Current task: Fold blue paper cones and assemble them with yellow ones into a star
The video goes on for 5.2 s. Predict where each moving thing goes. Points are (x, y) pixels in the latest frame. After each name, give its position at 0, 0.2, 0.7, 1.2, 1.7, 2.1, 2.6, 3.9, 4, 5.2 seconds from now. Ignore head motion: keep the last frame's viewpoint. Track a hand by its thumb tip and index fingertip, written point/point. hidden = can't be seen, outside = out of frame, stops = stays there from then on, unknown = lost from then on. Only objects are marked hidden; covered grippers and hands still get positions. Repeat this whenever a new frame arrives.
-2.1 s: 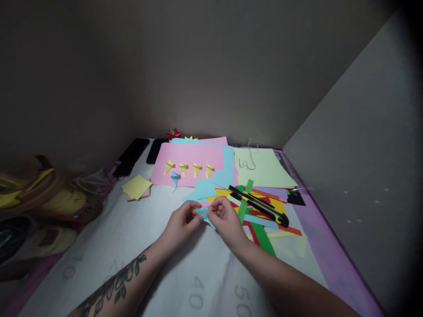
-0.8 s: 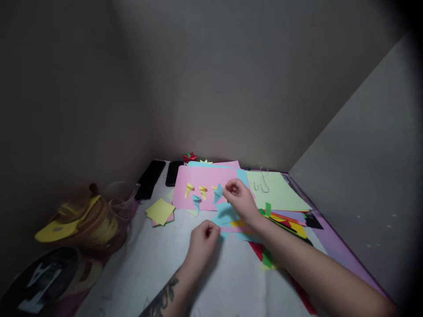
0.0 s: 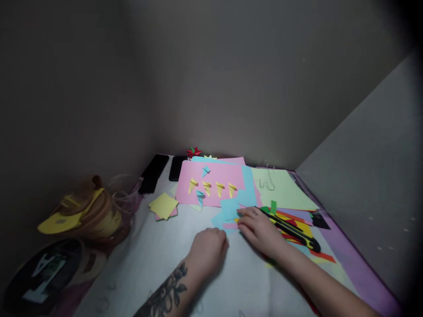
blue paper square: (230, 210) (230, 210) (230, 210) (235, 201) (221, 238) (222, 244) (223, 237) stops
left hand: (225, 240)/(223, 245) (226, 240)/(224, 243) (222, 231)/(223, 236) (225, 235)/(229, 233) (219, 234)/(214, 223) (215, 238)/(218, 234) (217, 243)/(216, 249) (211, 233)/(208, 243) (211, 233)/(208, 243) (209, 250)/(215, 249)
right hand: (241, 222)/(238, 224) (242, 229)/(236, 225) (243, 229)/(235, 218) (244, 225)/(239, 209) (240, 243)/(227, 237) (233, 244)/(231, 247) (232, 241)/(234, 247) (231, 236)/(236, 244) (231, 236)/(236, 244) (239, 246)/(234, 251)

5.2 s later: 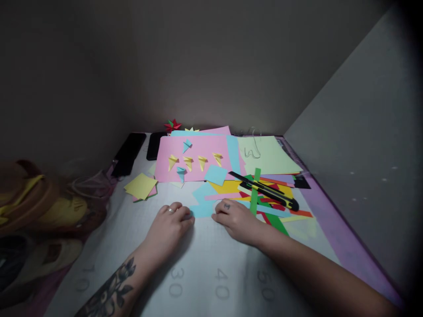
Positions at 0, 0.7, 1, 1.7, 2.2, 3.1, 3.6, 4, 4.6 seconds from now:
blue paper square: (203, 210) (201, 218) (207, 224) (206, 216) (205, 214) (203, 212) (207, 212) (200, 214) (202, 218)
left hand: (188, 225)/(195, 223) (185, 216)/(193, 214) (190, 224)/(203, 222) (193, 233)/(205, 230) (196, 234)/(205, 232) (197, 237)/(206, 230) (195, 237)/(207, 230) (184, 220)/(196, 215) (199, 229)/(200, 231)
right hand: (219, 217)/(214, 222) (214, 216)/(208, 222) (213, 217)/(207, 221) (215, 220)/(212, 223) (212, 214)/(212, 218) (212, 213)/(212, 216) (222, 214)/(215, 217) (218, 222)/(206, 224) (216, 227)/(205, 231)

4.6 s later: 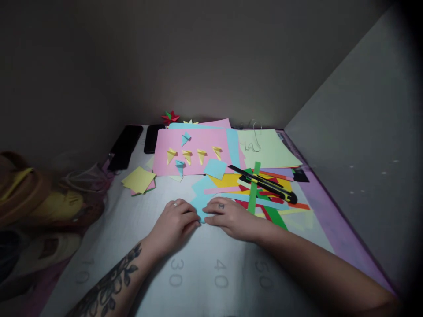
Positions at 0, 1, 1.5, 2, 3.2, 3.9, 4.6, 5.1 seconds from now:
left hand: (199, 222)/(199, 224) (197, 216)/(196, 220) (197, 212)/(196, 218) (197, 212)/(196, 218) (188, 214)/(192, 212) (187, 207)/(192, 205) (198, 212)/(198, 210) (197, 221)/(204, 216)
right hand: (215, 220)/(204, 224) (218, 219)/(206, 223) (217, 219)/(205, 223) (218, 220)/(204, 223) (213, 230)/(207, 223) (213, 228)/(203, 221) (209, 220)/(203, 209) (209, 216)/(203, 215)

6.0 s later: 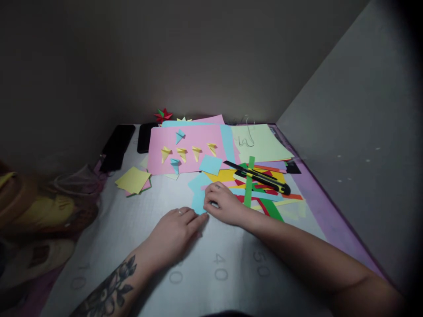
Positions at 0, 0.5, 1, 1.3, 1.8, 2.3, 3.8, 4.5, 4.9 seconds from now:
blue paper square: (200, 205) (200, 208) (200, 207) (200, 208) (202, 205) (201, 210) (200, 211) (192, 205) (192, 205)
left hand: (199, 231)/(208, 221) (203, 240)/(205, 224) (202, 238)/(203, 227) (199, 236)/(202, 227) (202, 242)/(204, 231) (198, 244)/(203, 236) (189, 215)/(194, 205) (185, 215)/(193, 207) (183, 214)/(191, 208)
right hand: (205, 206)/(206, 209) (205, 202)/(207, 207) (204, 201)/(206, 206) (204, 202)/(206, 205) (217, 191)/(214, 188) (212, 214)/(203, 215) (214, 213)/(202, 215) (210, 214)/(196, 211) (209, 214)/(196, 215)

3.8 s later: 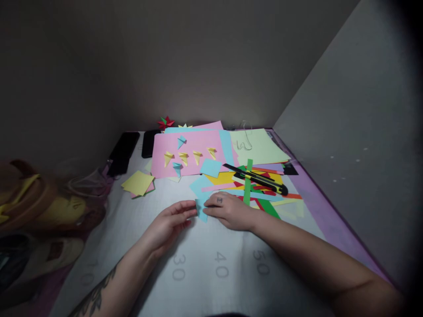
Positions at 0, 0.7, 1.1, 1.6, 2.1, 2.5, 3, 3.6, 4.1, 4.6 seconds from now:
blue paper square: (201, 210) (193, 205) (193, 205) (195, 205) (198, 206) (198, 205) (198, 204) (199, 204) (195, 203) (197, 201)
left hand: (191, 213)/(195, 204) (187, 214)/(195, 207) (185, 213)/(193, 208) (189, 207)/(194, 208) (195, 201)/(196, 205) (194, 202)/(195, 204) (194, 201)/(195, 204) (194, 200)/(194, 204) (184, 194)/(183, 193) (193, 205)/(195, 204)

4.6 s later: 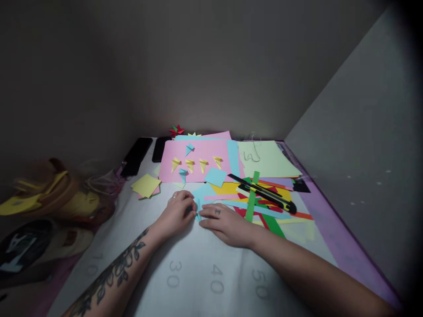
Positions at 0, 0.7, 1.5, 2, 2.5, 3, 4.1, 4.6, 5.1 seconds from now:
blue paper square: (198, 209) (202, 205) (205, 211) (204, 209) (206, 209) (204, 206) (213, 203) stops
left hand: (194, 211)/(197, 211) (208, 210)/(202, 198) (198, 213)/(206, 215) (201, 209)/(200, 212) (208, 212)/(203, 214) (208, 211)/(204, 214) (204, 205)/(204, 199) (205, 210)/(205, 210) (207, 211)/(206, 206)
right hand: (211, 225)/(201, 225) (215, 211)/(218, 219) (213, 213)/(211, 211) (214, 213)/(214, 215) (214, 208)/(215, 211) (215, 208)/(215, 210) (212, 209)/(214, 205) (212, 202)/(217, 204) (213, 204)/(217, 203)

